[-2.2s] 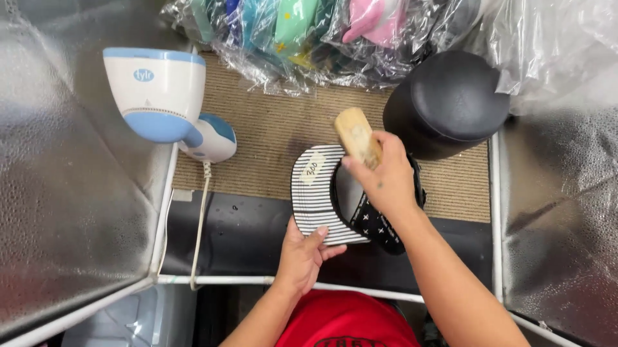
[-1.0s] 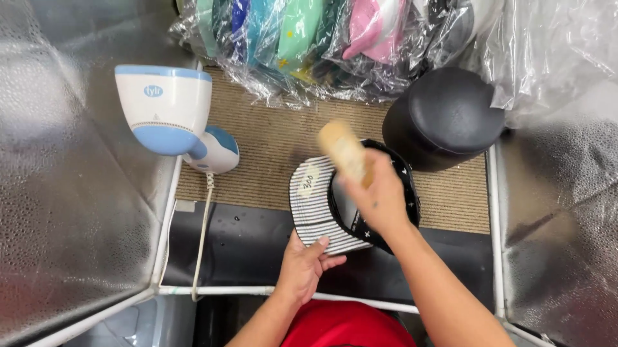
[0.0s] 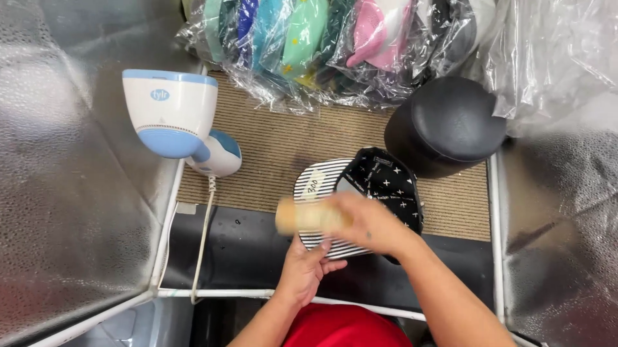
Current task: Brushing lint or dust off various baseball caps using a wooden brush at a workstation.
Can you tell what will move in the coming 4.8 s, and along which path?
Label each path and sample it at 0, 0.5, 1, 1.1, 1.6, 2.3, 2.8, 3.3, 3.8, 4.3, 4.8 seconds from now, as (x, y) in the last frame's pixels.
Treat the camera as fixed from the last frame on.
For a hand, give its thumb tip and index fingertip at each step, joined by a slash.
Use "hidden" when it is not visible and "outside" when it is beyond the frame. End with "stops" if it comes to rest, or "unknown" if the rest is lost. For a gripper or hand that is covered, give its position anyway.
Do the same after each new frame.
wooden brush: (312, 216) (319, 209) (350, 152) (311, 234) (352, 158) (318, 224) (327, 184) (367, 151) (329, 191) (323, 234) (356, 159)
right hand: (326, 234)/(322, 204) (334, 230)/(330, 197) (348, 179)/(369, 152) (329, 250)/(316, 215) (351, 185)/(369, 159) (331, 242)/(322, 212) (339, 211)/(342, 179) (361, 173)/(381, 156) (339, 213)/(342, 183) (341, 252)/(326, 218) (355, 187)/(372, 160)

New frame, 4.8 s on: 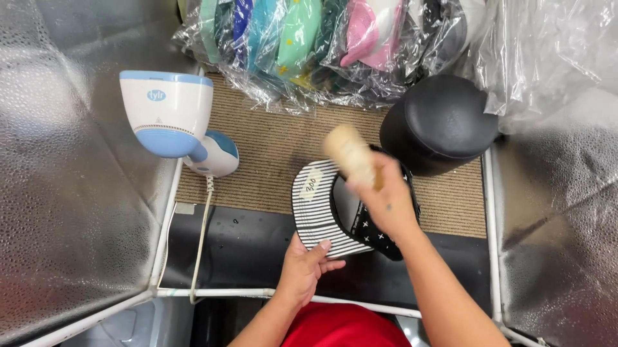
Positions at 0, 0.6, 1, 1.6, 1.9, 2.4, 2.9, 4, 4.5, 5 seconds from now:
wooden brush: (352, 157) (334, 172) (322, 219) (322, 200) (322, 184) (315, 234) (344, 161) (368, 155) (330, 191) (311, 227)
right hand: (351, 185)/(368, 158) (341, 203)/(351, 167) (340, 217)/(338, 188) (335, 221)/(333, 188) (334, 206)/(337, 176) (333, 248)/(317, 217) (345, 191)/(361, 163) (365, 176)/(384, 157) (342, 213)/(343, 182) (329, 245)/(318, 210)

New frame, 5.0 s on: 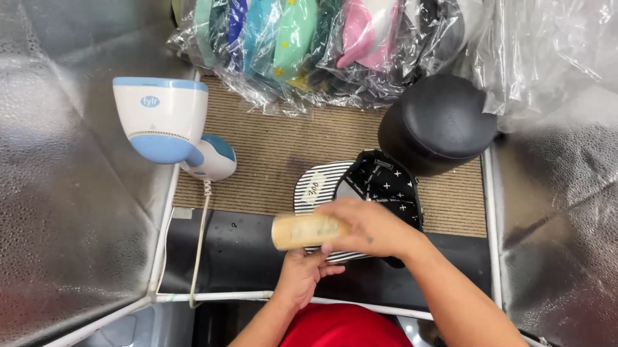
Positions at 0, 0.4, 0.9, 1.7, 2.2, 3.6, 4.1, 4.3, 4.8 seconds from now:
black baseball cap with striped brim: (358, 198) (357, 207) (358, 201) (359, 210) (342, 184) (320, 182) stops
wooden brush: (309, 230) (341, 168) (316, 222) (335, 186) (381, 192) (409, 185) (381, 197) (348, 236) (368, 225)
left hand: (329, 245)/(325, 229) (328, 244)/(321, 229) (329, 244)/(321, 227) (327, 249)/(317, 229) (294, 209)/(284, 194) (309, 224)/(306, 211) (308, 221)/(306, 215) (308, 222)/(308, 216) (303, 217)/(302, 213)
right hand: (328, 248)/(316, 213) (345, 193)/(356, 166) (334, 238)/(325, 210) (342, 209)/(344, 178) (385, 223)/(394, 179) (398, 202)/(425, 190) (377, 219)/(392, 202) (351, 258)/(359, 222) (367, 250)/(383, 217)

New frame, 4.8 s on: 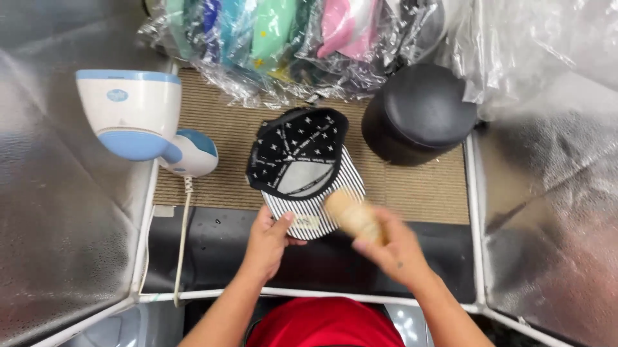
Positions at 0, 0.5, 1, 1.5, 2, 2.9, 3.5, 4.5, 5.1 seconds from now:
wooden brush: (354, 217) (391, 190) (378, 177) (349, 202) (346, 239) (373, 182) (380, 181) (335, 227) (351, 224)
right hand: (353, 241)/(369, 208) (382, 210)/(407, 191) (372, 195)/(391, 178) (352, 227)/(364, 197) (354, 263)/(357, 227) (363, 217)/(379, 193) (378, 205)/(395, 185) (343, 250)/(348, 215) (357, 246)/(367, 215)

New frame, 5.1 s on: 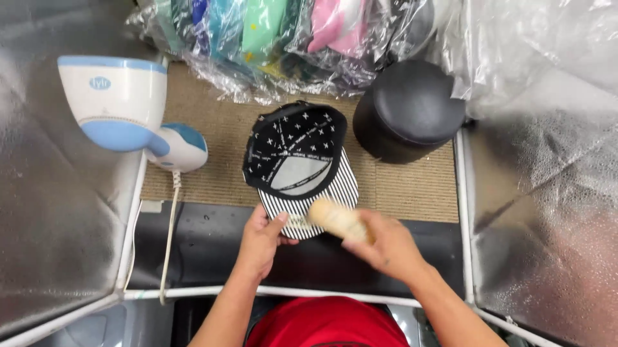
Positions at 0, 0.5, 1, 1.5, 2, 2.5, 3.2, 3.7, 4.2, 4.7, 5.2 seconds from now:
black baseball cap with striped brim: (300, 169) (316, 172) (316, 175) (319, 179) (319, 175) (322, 182) (319, 177) (319, 183) (319, 177) (321, 185) (315, 176)
wooden brush: (340, 221) (309, 194) (300, 195) (329, 181) (299, 199) (336, 179) (296, 193) (322, 177) (301, 196) (336, 177) (309, 203)
left hand: (284, 212)/(284, 207) (296, 221)/(299, 217) (295, 220)/(298, 219) (294, 220)/(297, 221) (293, 221)/(296, 224) (291, 226)/(294, 224) (289, 221)/(291, 219) (288, 223)/(291, 223) (289, 222)/(292, 224) (287, 226)/(290, 226) (283, 221)/(287, 222)
right hand: (345, 243)/(356, 212) (314, 212)/(318, 196) (309, 214)/(303, 197) (332, 203)/(329, 182) (306, 211)/(302, 194) (333, 198)/(340, 185) (302, 196)/(300, 190) (318, 194)/(325, 183) (310, 202)/(308, 195) (335, 193)/(337, 177) (315, 222)/(308, 203)

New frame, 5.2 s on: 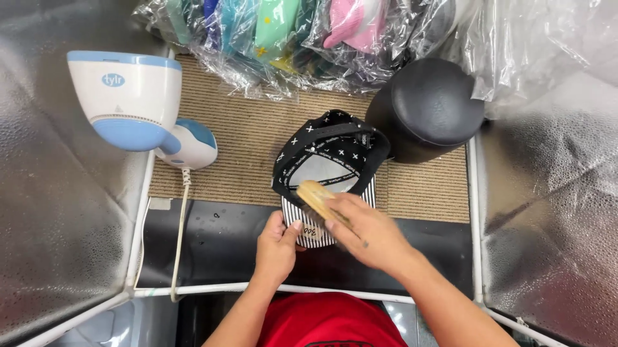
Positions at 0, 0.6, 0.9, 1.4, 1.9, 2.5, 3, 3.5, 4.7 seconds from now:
black baseball cap with striped brim: (328, 175) (335, 177) (334, 177) (331, 183) (326, 184) (303, 180) (310, 181) stops
wooden brush: (323, 204) (308, 191) (314, 182) (333, 181) (325, 196) (343, 179) (312, 195) (334, 167) (339, 177)
left hand: (296, 222)/(299, 221) (298, 224)/(301, 223) (299, 221)/(301, 222) (298, 226)/(300, 227) (285, 222)/(290, 220) (249, 163)/(250, 149) (278, 216)/(281, 219) (279, 216)/(280, 224) (276, 214)/(274, 211)
right hand: (330, 223)/(323, 204) (314, 202)/(309, 190) (323, 196)/(325, 185) (339, 191)/(340, 182) (333, 212)/(329, 199) (347, 194)/(351, 173) (315, 206)/(313, 189) (335, 194)/(339, 175) (342, 205)/(341, 190)

